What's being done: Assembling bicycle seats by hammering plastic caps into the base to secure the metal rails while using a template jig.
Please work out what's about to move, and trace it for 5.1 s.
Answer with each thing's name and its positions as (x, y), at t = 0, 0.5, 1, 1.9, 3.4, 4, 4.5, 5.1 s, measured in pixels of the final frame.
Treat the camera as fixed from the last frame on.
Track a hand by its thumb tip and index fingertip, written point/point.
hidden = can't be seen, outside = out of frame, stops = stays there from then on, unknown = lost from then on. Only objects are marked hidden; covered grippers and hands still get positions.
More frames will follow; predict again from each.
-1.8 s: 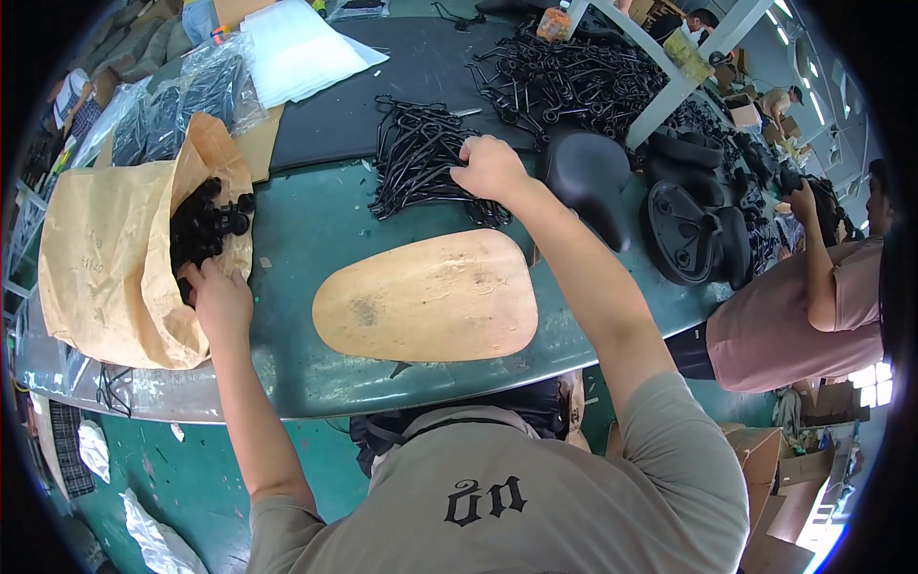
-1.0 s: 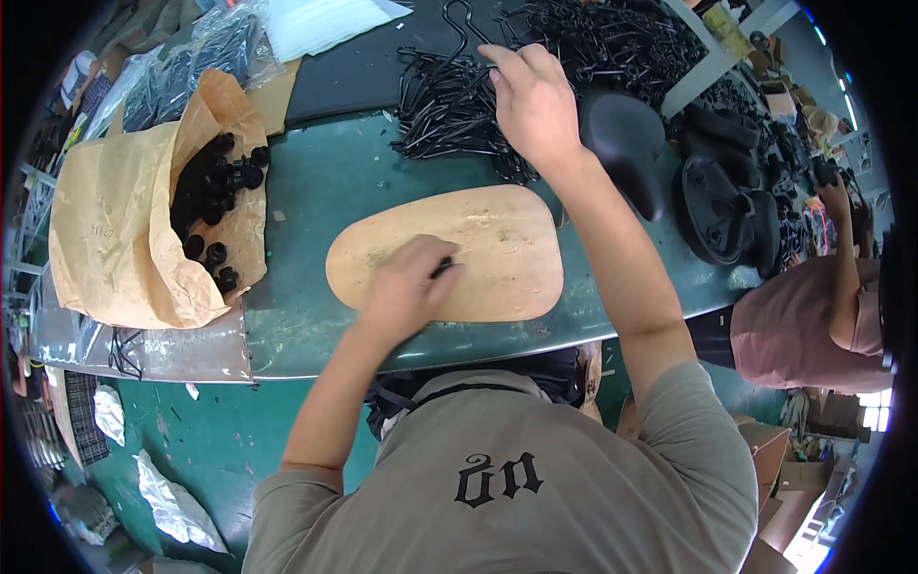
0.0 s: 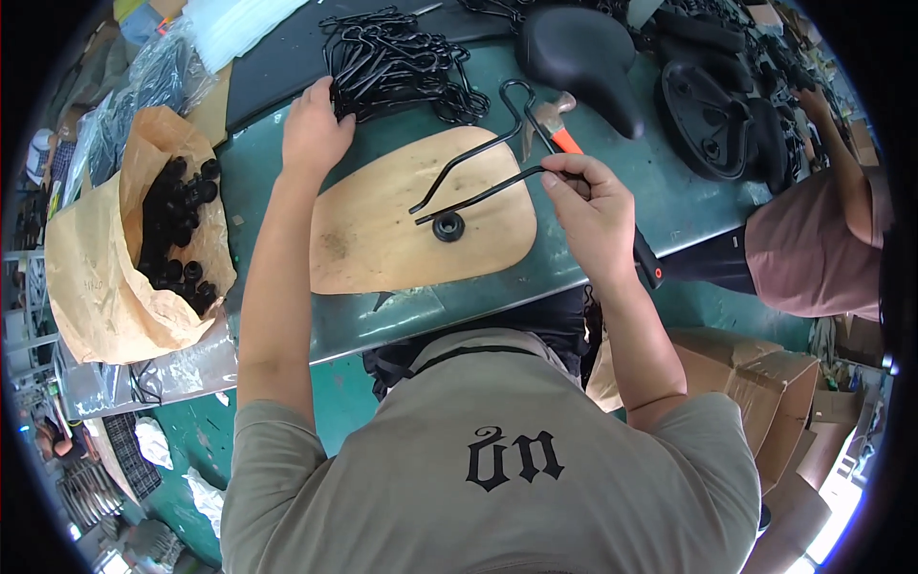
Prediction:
claw hammer with orange and black handle: (579, 158) (579, 158) (579, 158) (551, 300) (588, 193) stops
black bent metal seat rail: (491, 158) (401, 185) (418, 201) (417, 201) (415, 234) (415, 234) (420, 231) (413, 225)
round black plastic cap: (449, 227) (450, 226) (456, 254) stops
round black plastic cap: hidden hidden hidden hidden hidden (293, 163) (502, 164) (442, 172)
left hand: (345, 114)/(326, 79) (362, 221)/(365, 169) (400, 218)/(410, 185) (397, 159)/(392, 184) (241, 204)/(226, 203) (282, 171)/(286, 169) (415, 191)/(400, 208) (403, 183)/(384, 210)
right hand: (545, 177)/(543, 162) (462, 242)/(462, 162) (485, 251)/(482, 182) (565, 294)/(564, 313) (585, 208)/(593, 193) (504, 212)/(506, 177) (497, 185)/(496, 143) (451, 187)/(449, 131)

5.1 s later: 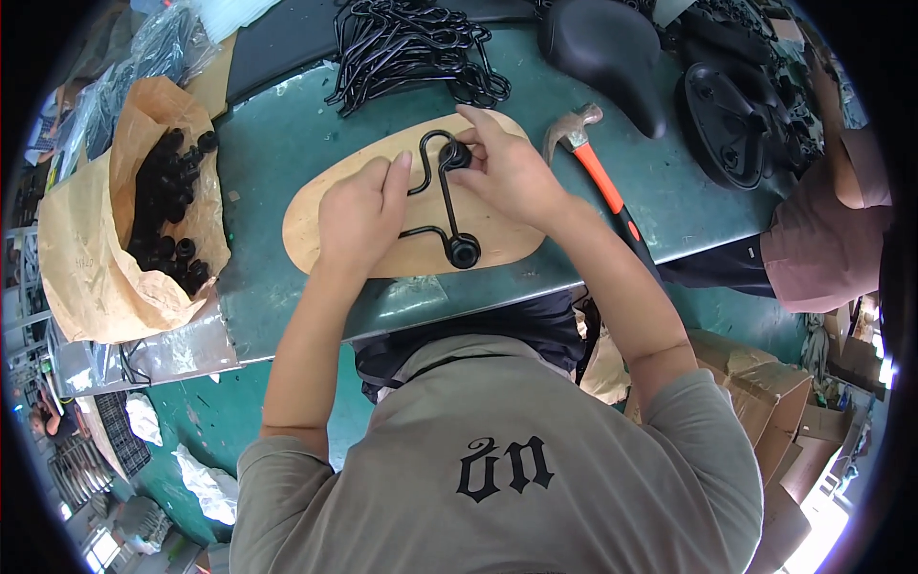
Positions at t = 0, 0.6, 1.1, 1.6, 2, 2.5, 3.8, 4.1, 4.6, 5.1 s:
claw hammer with orange and black handle: (607, 191) (610, 192) (608, 191) (536, 164) (551, 180) (540, 187) (606, 183) stops
black bent metal seat rail: (420, 210) (431, 205) (431, 202) (434, 201) (441, 205) (441, 200) hidden hidden hidden hidden
black padded bicycle seat: (605, 52) (605, 52) (605, 52) (605, 52) (605, 52) (605, 52) (600, 38) (616, 52) (756, 48) (732, 37)
left hand: (413, 165)/(390, 191) (426, 159)/(403, 187) (387, 144)/(367, 143) (381, 150)/(363, 137) (381, 153)/(362, 137) (382, 151)/(361, 135) (382, 241)/(372, 222) (383, 242)/(376, 224) (380, 246)/(373, 228) (299, 226)/(288, 211)
right hand: (462, 172)/(463, 113) (614, 220)/(637, 202) (609, 206)/(604, 222) (555, 179)/(556, 210) (555, 199)/(574, 214) (540, 208)/(565, 212) (589, 54)/(628, 20) (620, 109)/(661, 76) (746, 68)/(775, 65) (493, 29)/(496, 8)

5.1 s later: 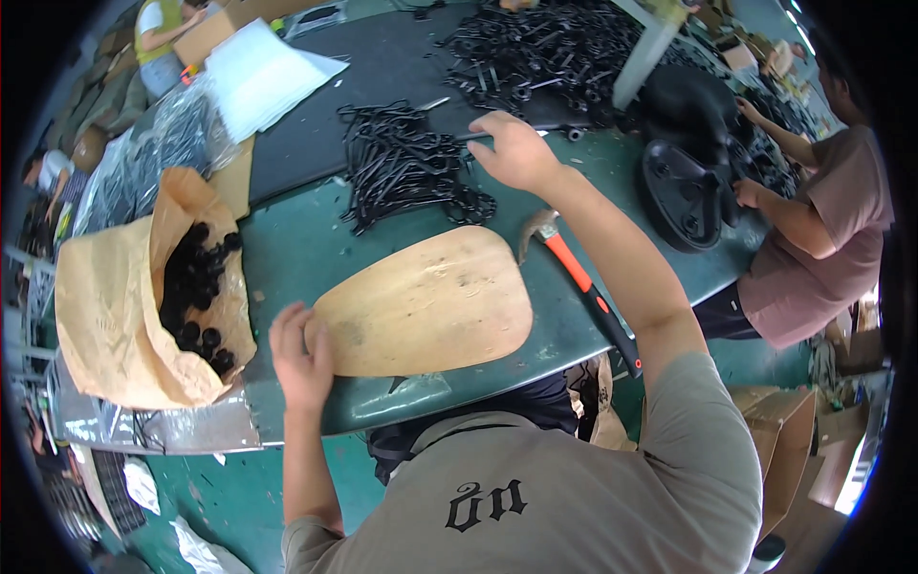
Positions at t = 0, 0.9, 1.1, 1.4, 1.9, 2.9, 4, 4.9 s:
black bent metal seat rail: hidden (368, 147) (345, 165) (440, 183) (423, 187) (449, 156) (444, 239) (424, 319)
round black plastic cap: hidden hidden hidden hidden hidden (293, 331) (275, 355) (384, 331)
brown paper bag of caps: (151, 298) (143, 312) (136, 320) (149, 304) (154, 299) (148, 306) stops
left hand: (318, 330)/(308, 316) (176, 296)/(170, 301) (128, 319)/(134, 327) (113, 310)/(109, 322) (144, 289)/(133, 292) (295, 229)/(269, 201) (286, 346)/(264, 331) (395, 339)/(385, 317)
right hand: (473, 148)/(474, 126) (382, 138)/(375, 104) (369, 148)/(367, 131) (505, 139)/(504, 128) (502, 141)/(501, 127) (463, 98)/(464, 86) (506, 165)/(509, 154) (450, 216)/(450, 223)

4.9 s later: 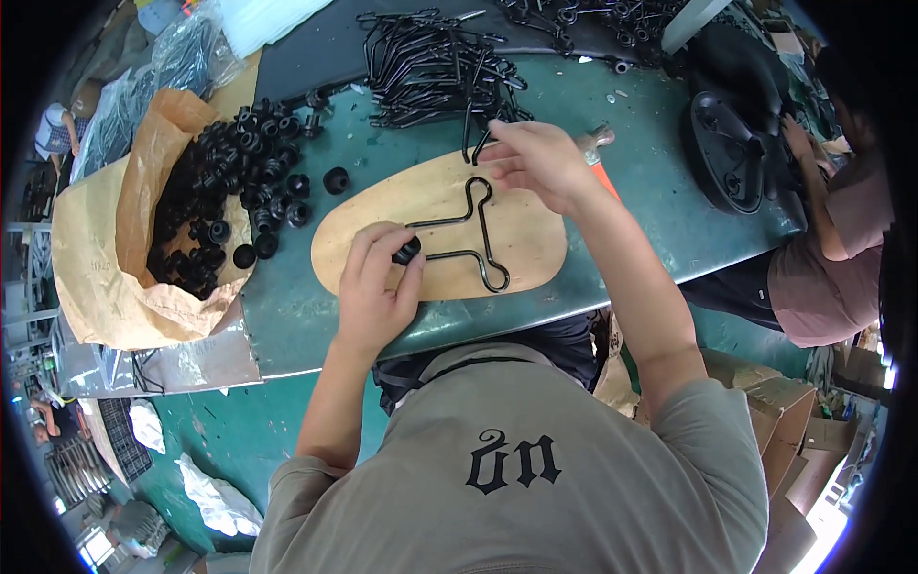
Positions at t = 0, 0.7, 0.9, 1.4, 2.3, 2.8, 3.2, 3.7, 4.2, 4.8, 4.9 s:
claw hammer with orange and black handle: (610, 189) (610, 189) (610, 189) (610, 189) (625, 238) (568, 310) (559, 321) (623, 217) (614, 206) stops
black bent metal seat rail: (456, 237) (456, 237) (462, 236) (429, 209) (445, 218) (445, 214) (444, 212) (446, 223) (435, 236) (443, 232) (444, 233)
round black plastic cap: (406, 250) (473, 227) (542, 229) (507, 250) (481, 268) stops
round black plastic cap: hidden hidden hidden hidden hidden hidden hidden hidden (338, 158) (510, 178) (493, 181)
left hand: (416, 259)/(407, 234) (468, 258)/(454, 211) (454, 229)/(434, 202) (397, 174)/(384, 214) (422, 179)/(408, 209) (422, 174)/(412, 203) (420, 172)/(413, 201) (425, 185)/(407, 214) (343, 164)/(331, 139) (433, 193)/(414, 214) (437, 193)/(417, 220)
right hand: (488, 128)/(485, 137) (470, 253)/(466, 211) (534, 250)/(535, 211) (504, 271)/(501, 206) (626, 245)/(630, 253) (579, 317)/(584, 319) (569, 327)/(585, 328) (618, 219)/(631, 225) (578, 219)/(590, 194) (502, 194)/(499, 159) (490, 196)/(483, 155)

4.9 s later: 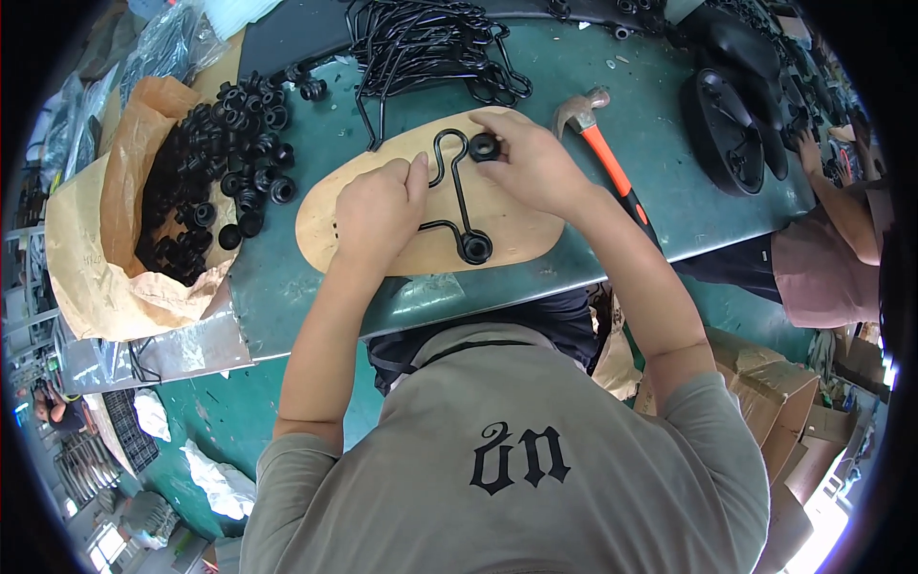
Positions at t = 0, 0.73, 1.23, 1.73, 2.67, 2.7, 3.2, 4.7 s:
claw hammer with orange and black handle: (615, 177) (618, 177) (598, 172) (572, 144) (608, 151) (612, 155) (619, 161) (619, 161)
black bent metal seat rail: (432, 204) (435, 199) (429, 199) (434, 196) (429, 199) (434, 199) (493, 178) hidden
round black plastic cap: (475, 247) (475, 247) (475, 247) (475, 247) (471, 239) (473, 241) (552, 213) hidden
round black plastic cap: (483, 148) (450, 145) (450, 145) (450, 145) (452, 148) (453, 148) (498, 130) hidden
left hand: (423, 162)/(404, 191) (417, 160)/(401, 186) (375, 151)/(361, 157) (376, 156)/(366, 154) (406, 173)/(385, 159) (417, 191)/(399, 168) (473, 212)/(468, 165) (357, 167)/(373, 122)
right hand: (482, 164)/(473, 121) (643, 252)/(668, 245) (620, 257)/(614, 277) (627, 239)/(618, 271) (642, 228)/(652, 237) (644, 229)/(655, 235) (528, 208)/(526, 209) (548, 193)/(546, 161)

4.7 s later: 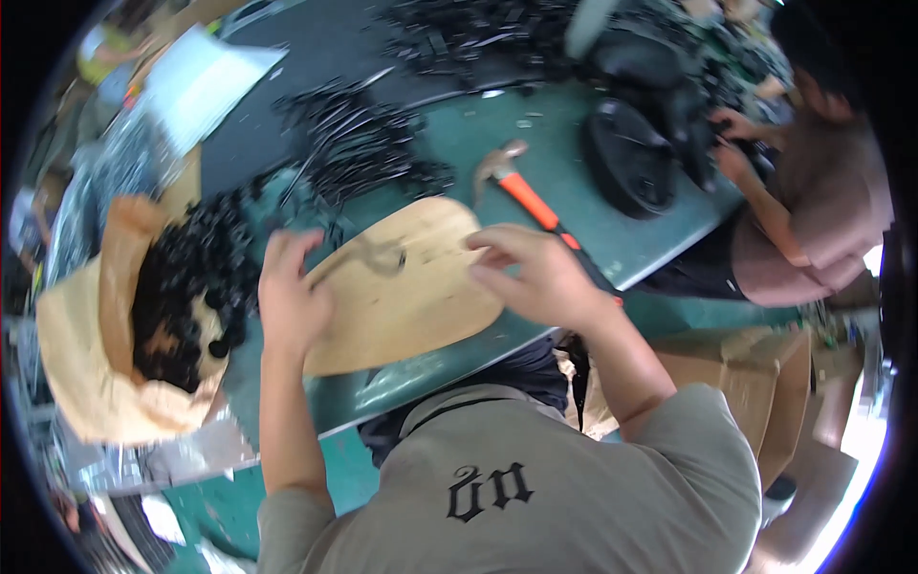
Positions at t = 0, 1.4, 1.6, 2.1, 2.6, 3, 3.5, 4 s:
claw hammer with orange and black handle: (545, 217) (545, 217) (545, 217) (545, 217) (545, 217) (545, 217) (561, 243) (515, 339)
black bent metal seat rail: (330, 237) (415, 276) (387, 280) (377, 289) (387, 287) (386, 275) stops
round black plastic cap: hidden hidden hidden (415, 302) (465, 282) (423, 321) stops
left hand: (311, 282)/(316, 241) (271, 233)/(253, 217) (270, 287)/(251, 271) (386, 273)/(382, 264) (367, 263)/(359, 284) (360, 245)/(354, 270) (352, 247)/(353, 273) (351, 244)/(354, 261)
right hand: (473, 274)/(467, 245) (436, 297)/(434, 285) (415, 302)/(415, 286) (411, 313)/(410, 273) (469, 298)/(472, 259) (481, 291)/(479, 246) (577, 280)/(579, 295) (549, 379)/(556, 374)

